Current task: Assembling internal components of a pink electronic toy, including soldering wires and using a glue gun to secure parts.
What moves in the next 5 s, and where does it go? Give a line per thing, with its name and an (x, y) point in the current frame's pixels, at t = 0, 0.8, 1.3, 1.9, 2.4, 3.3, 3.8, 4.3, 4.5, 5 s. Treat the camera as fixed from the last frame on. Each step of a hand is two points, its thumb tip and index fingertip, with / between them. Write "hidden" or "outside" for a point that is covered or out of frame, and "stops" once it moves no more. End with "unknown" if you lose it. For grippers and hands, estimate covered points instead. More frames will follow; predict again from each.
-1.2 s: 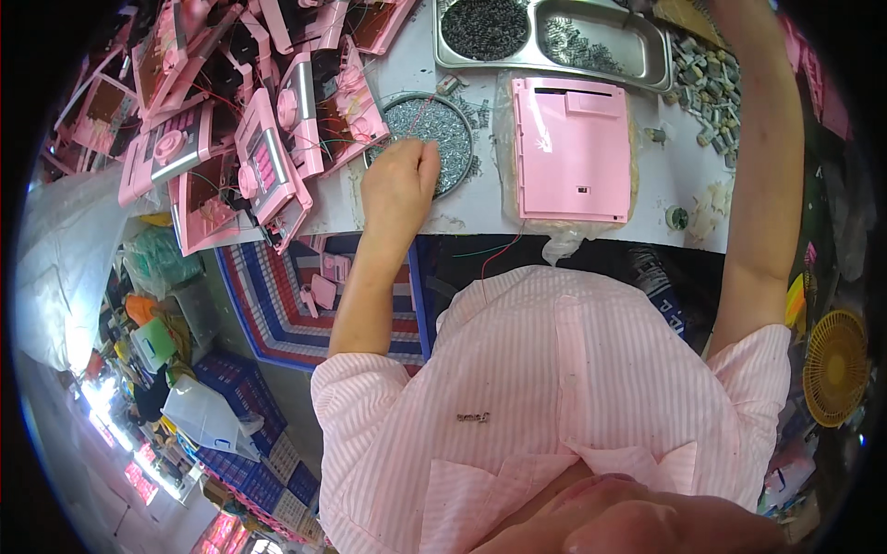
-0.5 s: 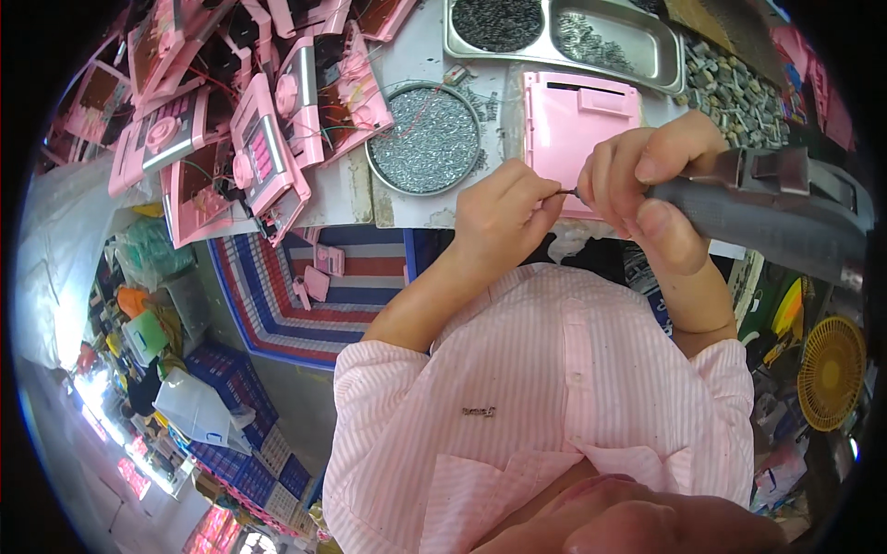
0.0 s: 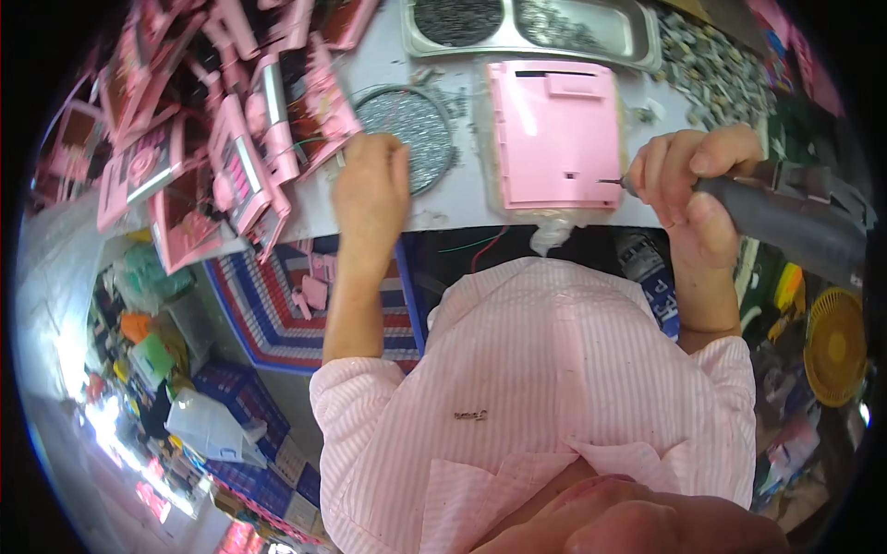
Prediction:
grey electric screwdriver: (769, 216) (741, 255) (785, 297) (779, 296) (738, 264) (774, 246) (779, 186) (744, 171) (771, 147) (799, 229)
left hand: (405, 153)/(394, 150) (585, 202)/(581, 194) (615, 221)/(601, 218) (611, 243)/(608, 236) (585, 201)/(568, 199) (449, 167)/(440, 160) (416, 133)/(397, 149) (415, 141)/(402, 144) (409, 140)/(402, 137) (555, 197)/(548, 187)
right hand: (699, 211)/(703, 160) (655, 233)/(666, 206) (740, 305)/(749, 248) (716, 308)/(736, 254) (657, 242)/(673, 221) (736, 263)/(730, 202) (711, 162)/(715, 122) (648, 136)/(664, 123) (689, 134)/(691, 96) (764, 276)/(760, 188)

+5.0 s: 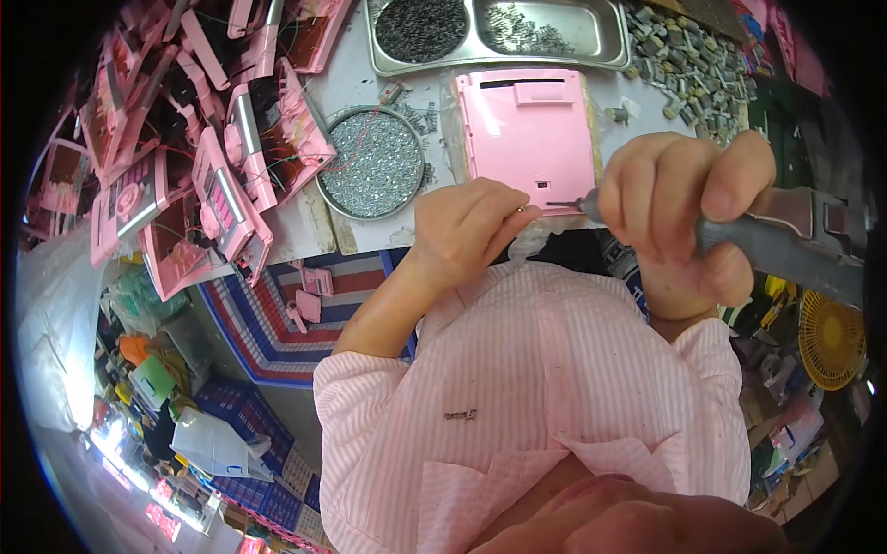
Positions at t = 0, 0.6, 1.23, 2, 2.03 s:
grey electric screwdriver: (769, 242) (778, 229) (795, 269) (723, 52) (716, 49)
small silver screw: (523, 209) (544, 213) (566, 217) hidden hidden
left hand: (527, 208)/(519, 199) (394, 158)/(388, 155) (569, 225)/(564, 206) (534, 157)/(509, 171) (534, 159)/(507, 172)
right hand: (729, 293)/(725, 201) (747, 272)/(742, 193) (753, 317)/(763, 244) (654, 36)/(644, 2) (635, 34)/(629, 2)

